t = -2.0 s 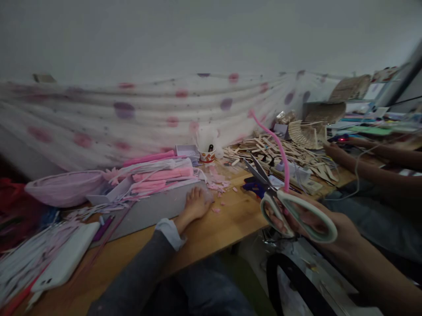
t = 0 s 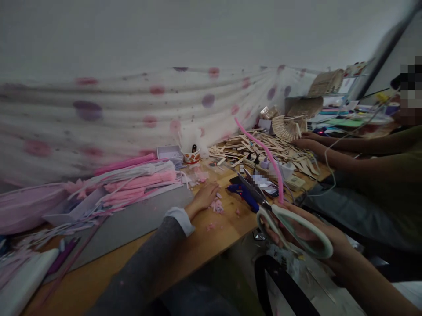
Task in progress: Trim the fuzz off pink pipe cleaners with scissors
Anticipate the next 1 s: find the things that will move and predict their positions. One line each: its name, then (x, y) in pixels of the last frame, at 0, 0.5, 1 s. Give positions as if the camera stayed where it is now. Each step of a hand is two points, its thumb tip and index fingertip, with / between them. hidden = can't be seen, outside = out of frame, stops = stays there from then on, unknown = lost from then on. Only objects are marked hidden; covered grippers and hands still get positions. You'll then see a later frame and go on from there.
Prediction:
left hand: (221, 191)/(221, 185) (215, 194)/(214, 187) (212, 188)/(209, 183)

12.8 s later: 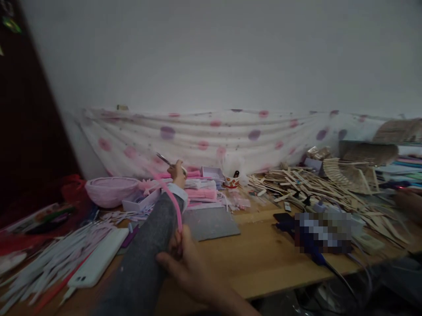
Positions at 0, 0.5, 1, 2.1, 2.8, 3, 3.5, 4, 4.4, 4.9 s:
scissors with pale green handles: (173, 168) (171, 159) (188, 157) (218, 157) (223, 155) (224, 158) (219, 168) (208, 177) stops
bright pink pipe cleaner: (174, 200) (166, 171) (178, 150) (171, 148) (180, 150) (174, 152) (159, 147) (165, 143) stops
left hand: (180, 158)/(178, 159) (170, 153)/(178, 154) (187, 154)/(201, 153) (187, 151)/(186, 149) (197, 156)/(192, 157) (197, 154)/(191, 154) (179, 148)/(181, 152) (178, 146)/(182, 152) (175, 150)/(181, 153) (175, 149)/(182, 154)
right hand: (158, 263)/(177, 248) (182, 203)/(179, 202) (202, 163)/(203, 167) (210, 158)/(209, 165) (210, 160)/(211, 161) (210, 163)/(212, 164) (213, 175)/(219, 172) (204, 185)/(212, 179) stops

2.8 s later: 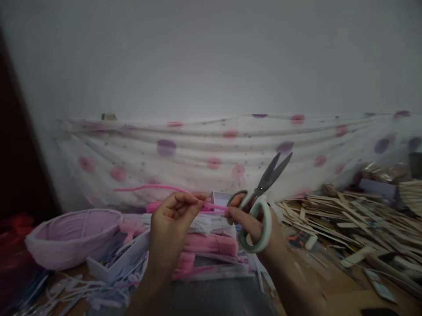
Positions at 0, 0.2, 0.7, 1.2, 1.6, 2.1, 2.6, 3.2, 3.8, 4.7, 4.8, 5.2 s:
scissors with pale green handles: (256, 200) (260, 206) (246, 221) (225, 240) (222, 239) (223, 240) (223, 238) (224, 239) (224, 239) (234, 238) (231, 240) (234, 263)
bright pink pipe cleaner: (171, 188) (158, 194) (126, 187) (136, 181) (137, 186) (132, 187) (127, 186) (120, 187) (123, 188) (149, 191) (150, 189) (163, 191)
left hand: (204, 202)/(194, 203) (204, 198)/(192, 193) (169, 187)/(174, 191) (164, 185)/(172, 197) (159, 192)/(170, 199) (158, 193)/(171, 204) (159, 193)/(172, 204) (161, 194)/(173, 205) (162, 194)/(173, 203) (155, 190)/(164, 193) (157, 190)/(165, 193) (169, 191)/(176, 199)
right hand: (229, 210)/(232, 209) (230, 216)/(232, 214) (237, 240)/(247, 230) (218, 261)/(233, 246) (219, 255)/(233, 245) (219, 257)/(234, 243) (217, 264)/(232, 242) (227, 252)/(234, 244) (224, 251)/(236, 248) (221, 256)/(235, 248) (220, 262)/(236, 256) (248, 276)/(245, 302)

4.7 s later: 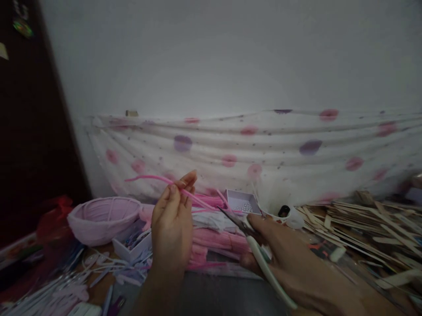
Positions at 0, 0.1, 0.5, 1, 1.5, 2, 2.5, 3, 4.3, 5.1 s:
scissors with pale green handles: (252, 237) (249, 239) (255, 262) (255, 260) (249, 255) (248, 254) (247, 253) (243, 253) (245, 250) (244, 232)
bright pink pipe cleaner: (171, 183) (172, 181) (185, 184) (189, 186) (174, 176) (167, 172) (169, 172) (180, 178) (162, 176) (115, 160)
left hand: (177, 182)/(185, 186) (178, 182)/(187, 187) (189, 185)/(198, 193) (194, 188)/(200, 193) (195, 186)/(205, 194) (195, 186)/(204, 195) (196, 186)/(204, 193) (195, 186)/(202, 192) (189, 182)/(194, 186) (190, 182)/(190, 195)
right hand: (238, 254)/(253, 247) (238, 260)/(254, 256) (274, 279)/(264, 303) (265, 275)/(265, 298) (254, 275)/(260, 289) (252, 272)/(262, 289) (253, 265)/(260, 292) (250, 265)/(256, 293) (250, 269)/(255, 278) (241, 244)/(254, 239)

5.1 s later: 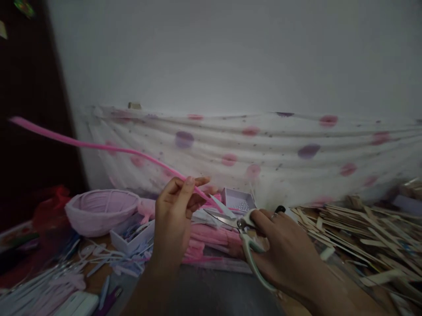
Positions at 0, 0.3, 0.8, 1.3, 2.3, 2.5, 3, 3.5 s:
bright pink pipe cleaner: (125, 150) (138, 150) (142, 156) (152, 156) (129, 183) (131, 162) (137, 171) (147, 168)
left hand: (197, 176)/(196, 189) (198, 177)/(196, 190) (202, 179)/(197, 191) (198, 179)/(195, 191) (208, 184)/(203, 191) (209, 185)/(201, 196) (207, 184)/(201, 193) (206, 184)/(200, 192)
right hand: (240, 239)/(253, 235) (238, 232)/(252, 230) stops

